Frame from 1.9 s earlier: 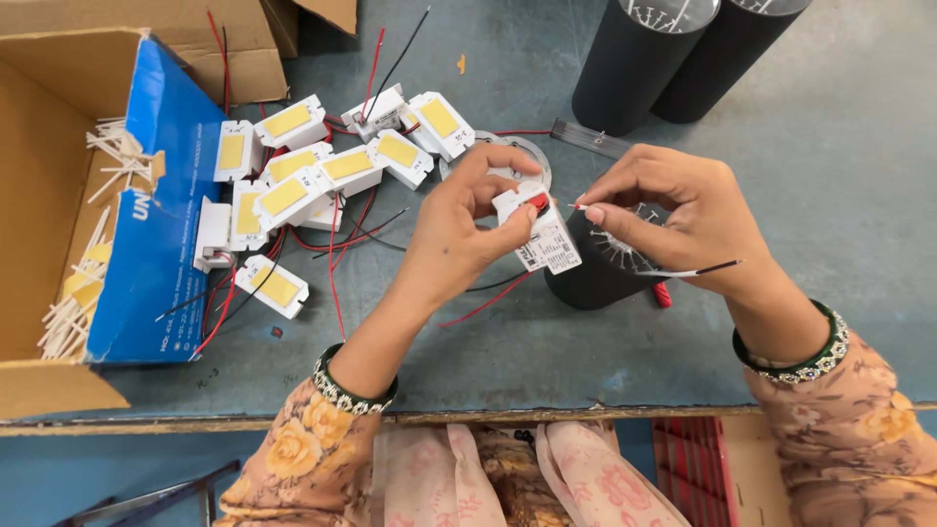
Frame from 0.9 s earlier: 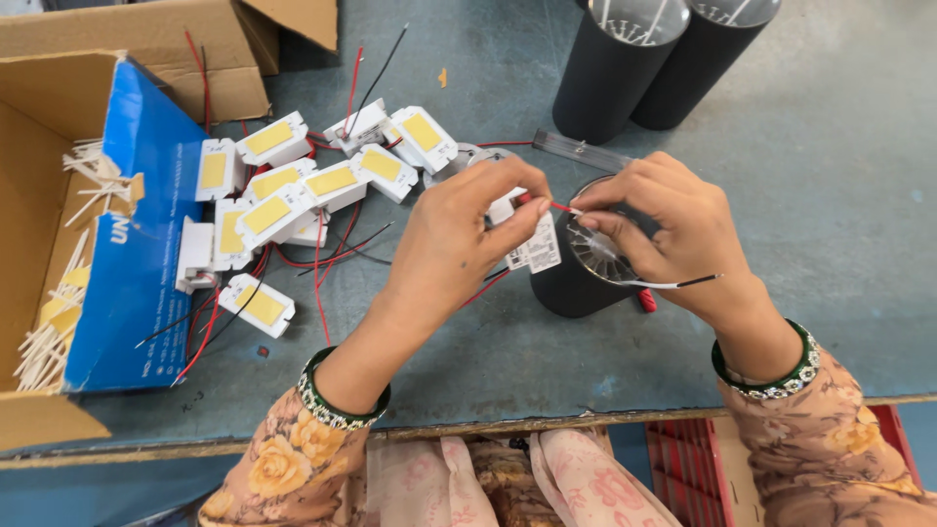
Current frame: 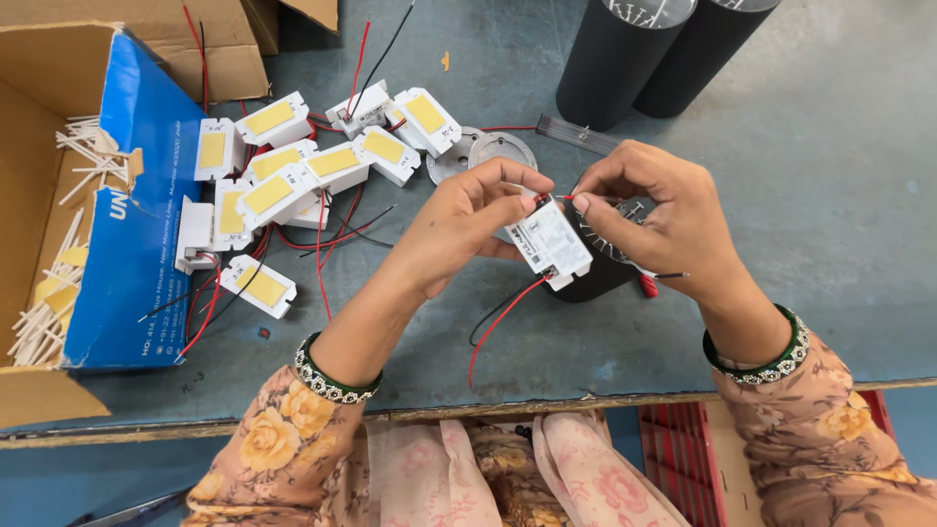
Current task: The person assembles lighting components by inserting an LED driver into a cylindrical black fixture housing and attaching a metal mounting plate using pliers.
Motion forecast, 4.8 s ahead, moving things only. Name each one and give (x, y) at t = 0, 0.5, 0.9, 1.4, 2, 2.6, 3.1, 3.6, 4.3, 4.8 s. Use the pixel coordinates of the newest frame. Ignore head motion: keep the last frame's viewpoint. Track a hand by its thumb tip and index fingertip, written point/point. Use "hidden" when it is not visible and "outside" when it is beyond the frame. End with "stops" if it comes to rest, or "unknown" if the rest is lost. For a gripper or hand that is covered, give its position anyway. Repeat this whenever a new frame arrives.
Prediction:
white LED driver with wires: (548, 239) (540, 245) (538, 244) (536, 239) (537, 229) (540, 217) (544, 216) (552, 245) (537, 246) (528, 233)
left hand: (528, 202)/(546, 190) (537, 228)/(551, 204) (542, 233)/(545, 202) (548, 239)/(538, 206) (557, 235)/(537, 195) (561, 221)/(543, 182) (567, 222)/(549, 177) (542, 230)/(548, 193) (532, 233)/(551, 208) (527, 228)/(540, 196)
right hand: (580, 202)/(585, 194) (577, 222)/(579, 208) (580, 224)/(579, 208) (575, 228)/(581, 214) (574, 228)/(586, 216) (579, 220)/(588, 212) (576, 223)/(589, 211) (571, 211)/(577, 196) (742, 246)/(739, 218) (598, 230)/(607, 205)

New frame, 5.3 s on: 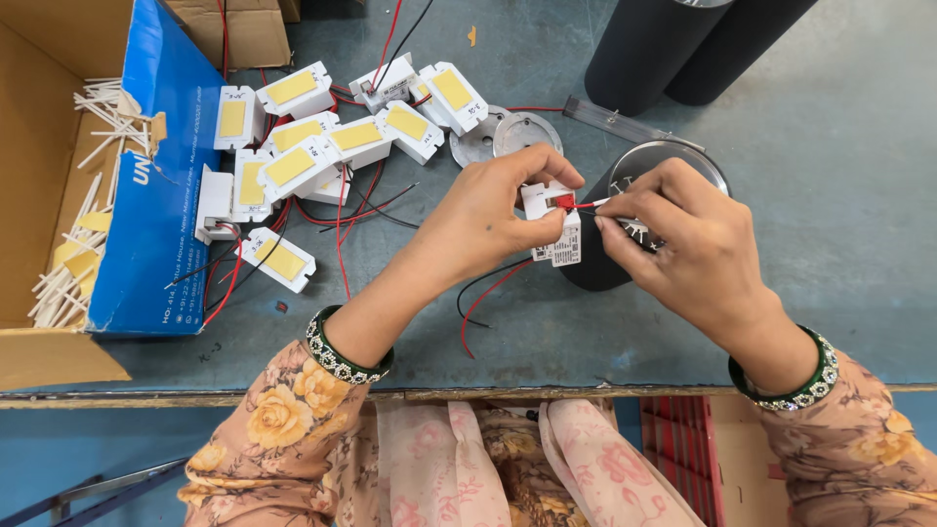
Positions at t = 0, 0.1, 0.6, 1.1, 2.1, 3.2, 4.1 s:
white LED driver with wires: (553, 225) (552, 226) (554, 235) (563, 243) (580, 256) stops
left hand: (559, 216)/(568, 183) (563, 215)/(571, 179) (567, 228)/(551, 184) (575, 239)/(557, 191) (592, 251)/(574, 204) stops
right hand: (603, 223)/(608, 208) (603, 223)/(607, 210) (599, 227)/(603, 217) (604, 236)/(606, 222) (616, 247)/(622, 231) (606, 245)/(605, 234) (626, 241)/(631, 228)

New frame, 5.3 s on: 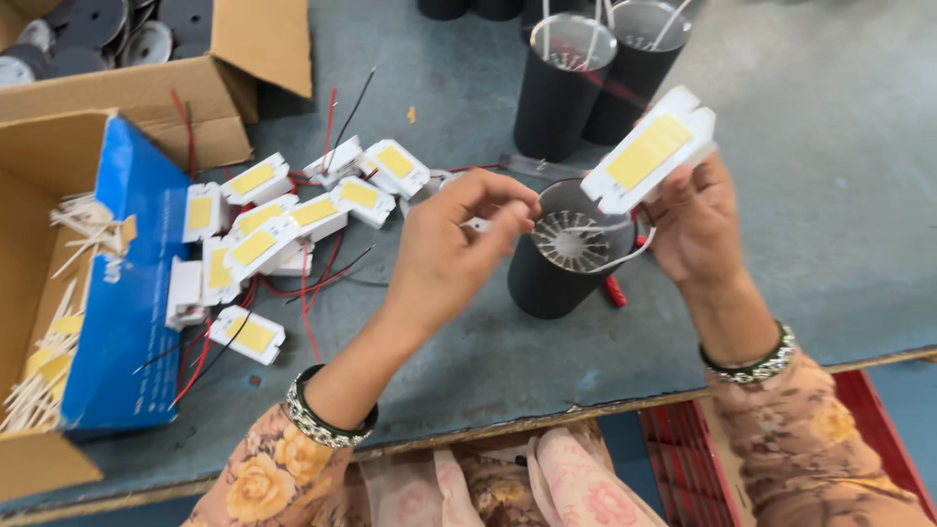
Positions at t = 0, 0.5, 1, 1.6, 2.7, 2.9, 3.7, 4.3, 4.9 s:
white LED driver with wires: (650, 152) (641, 162) (635, 167) (619, 175) (615, 176) (613, 179) (611, 180) (600, 191) (604, 207)
yellow adhesive backing strip: (647, 151) (629, 162) (619, 166) (600, 169) (594, 174) (593, 176) (589, 177) (575, 185) (580, 196)
left hand: (526, 201)/(535, 187) (599, 212)/(596, 194) (603, 212)/(592, 201) (588, 216)/(584, 200) (583, 208)/(567, 204) (582, 214)/(564, 205) (578, 217)/(564, 209) (560, 205)/(542, 196) (563, 208)/(556, 197)
right hand: (686, 169)/(652, 136) (666, 181)/(644, 143) (652, 176)/(631, 151) (629, 172)/(613, 158) (618, 179)/(613, 166) (615, 182)/(610, 170) (609, 185)/(611, 168) (608, 191)/(595, 176) (614, 207)/(599, 189)

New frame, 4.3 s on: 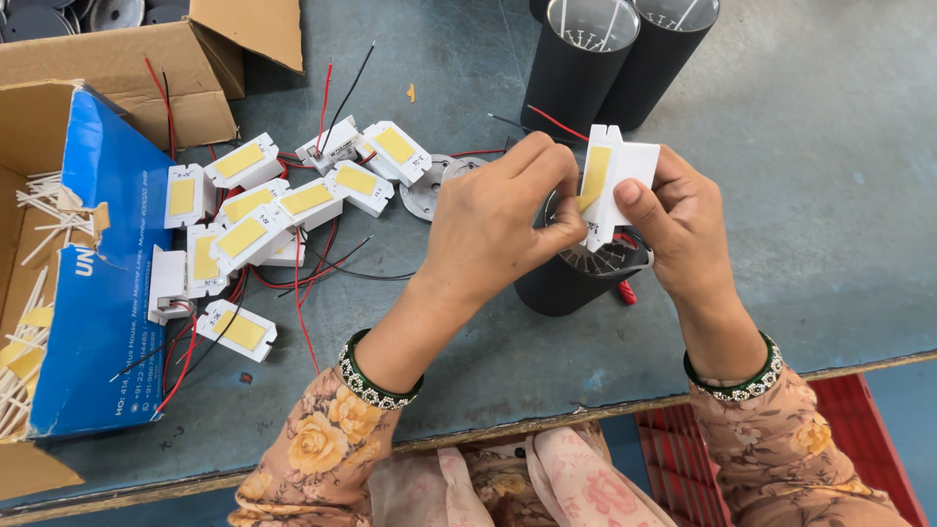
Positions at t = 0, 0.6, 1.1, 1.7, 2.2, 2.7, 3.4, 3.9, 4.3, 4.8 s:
white LED driver with wires: (616, 183) (620, 200) (646, 169) (690, 136) (706, 137) (665, 181) (590, 272) (573, 279) (570, 289) (580, 265)
black cylindrical fixture housing: (577, 266) (577, 266) (577, 266) (577, 266) (585, 262) (570, 286) (559, 296) (564, 275) stops
yellow adhesive backing strip: (593, 177) (600, 189) (175, 141) outside stops
left hand: (576, 199)/(559, 189) (581, 203)/(573, 190) (150, 171)/(134, 157) (414, 289)/(363, 205) (595, 318)/(560, 190) (597, 225)/(597, 198) (558, 217)/(566, 211) (517, 235)/(534, 209) (417, 308)/(426, 282) (427, 343)/(429, 320)
right hand: (626, 183)/(610, 166) (632, 200)/(614, 180) (648, 173)/(635, 170) (732, 154)/(700, 159) (697, 184)/(729, 108) (685, 227)/(671, 153) (635, 277)/(569, 239) (631, 267)/(553, 235) (617, 285)/(565, 250) (728, 168)/(714, 145)

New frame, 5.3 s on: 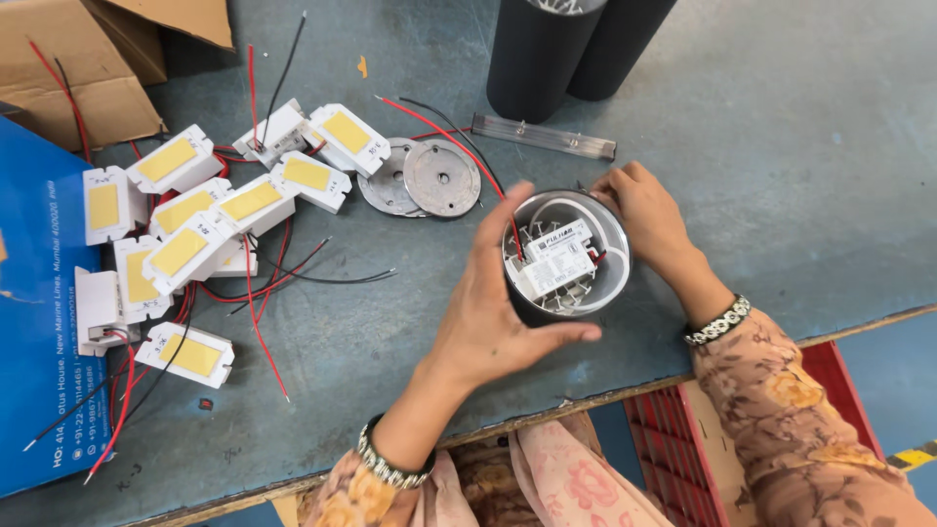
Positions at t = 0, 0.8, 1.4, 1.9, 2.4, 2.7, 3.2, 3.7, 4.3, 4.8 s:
white LED driver with wires: (556, 261) (563, 295) (558, 300) (555, 299) (553, 301) (555, 303) (556, 314) stops
black cylindrical fixture housing: (565, 259) (571, 296) (571, 296) (571, 293) (566, 292) (570, 293) (574, 287) (538, 298) stops
red-handled pliers: (694, 208) (792, 163) (733, 273) (682, 263) (662, 292) (657, 285) (779, 178) (645, 240) (677, 287) (677, 287)
round metal mounting plate: (441, 179) (441, 179) (441, 179) (441, 179) (441, 179) (441, 179) (441, 179) (451, 168) (411, 202) (405, 356)
left hand: (599, 340)/(519, 187) (591, 368)/(507, 248) (593, 363)/(506, 246) (588, 363)/(503, 249) (583, 360)/(497, 251) (583, 362)/(497, 254) (559, 378)/(516, 237) (472, 227)/(484, 144) (385, 200)/(416, 165) (421, 347)/(406, 293)
right hand: (600, 198)/(602, 188) (848, 151)/(824, 147) (700, 241)/(662, 237) (695, 248)/(674, 238) (665, 293)/(639, 278) (685, 292)/(652, 280) (733, 210)/(727, 193) (636, 271)/(632, 201) (467, 351)/(430, 267) (525, 288)/(491, 301)

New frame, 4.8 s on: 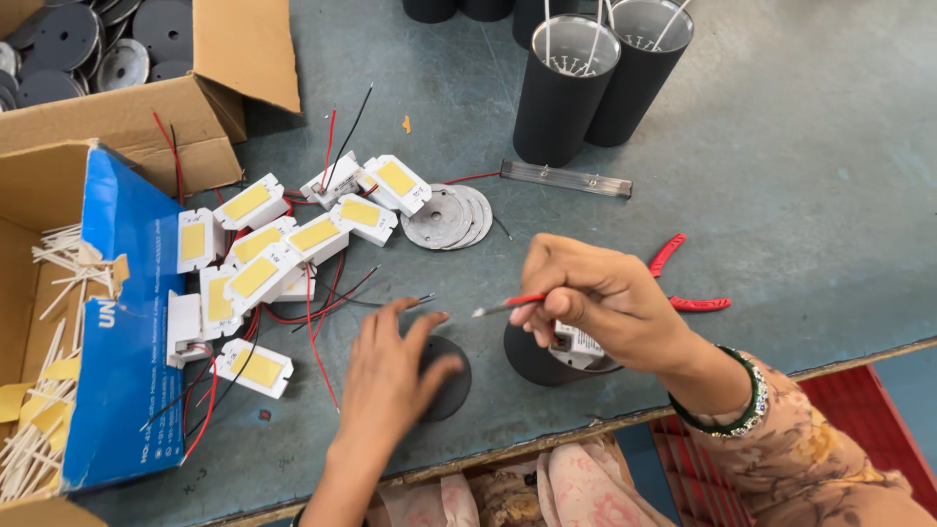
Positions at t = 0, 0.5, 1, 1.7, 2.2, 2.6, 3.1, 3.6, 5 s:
black cylindrical fixture housing: (553, 346) (553, 346) (553, 346) (553, 346) (553, 346) (587, 317) (599, 319) (597, 318) (585, 320)
round metal mounting plate: (439, 378) (436, 358) (409, 316) (434, 358) (499, 325) (543, 307) (565, 311) (534, 307) (514, 315)
left hand: (453, 372)/(440, 321) (464, 383)/(450, 313) (327, 309)/(420, 231) (476, 412)/(423, 278) (506, 404)/(368, 262) (576, 349)/(509, 248) (599, 353)/(568, 258) (569, 346)/(536, 262) (550, 343)/(515, 270)
right hand: (552, 302)/(522, 316) (578, 272)/(566, 256) (504, 297)/(500, 284) (488, 322)/(491, 305) (621, 302)/(626, 279) (615, 395)/(630, 282) (572, 388)/(630, 285) (598, 392)/(578, 272) (616, 383)/(578, 257)

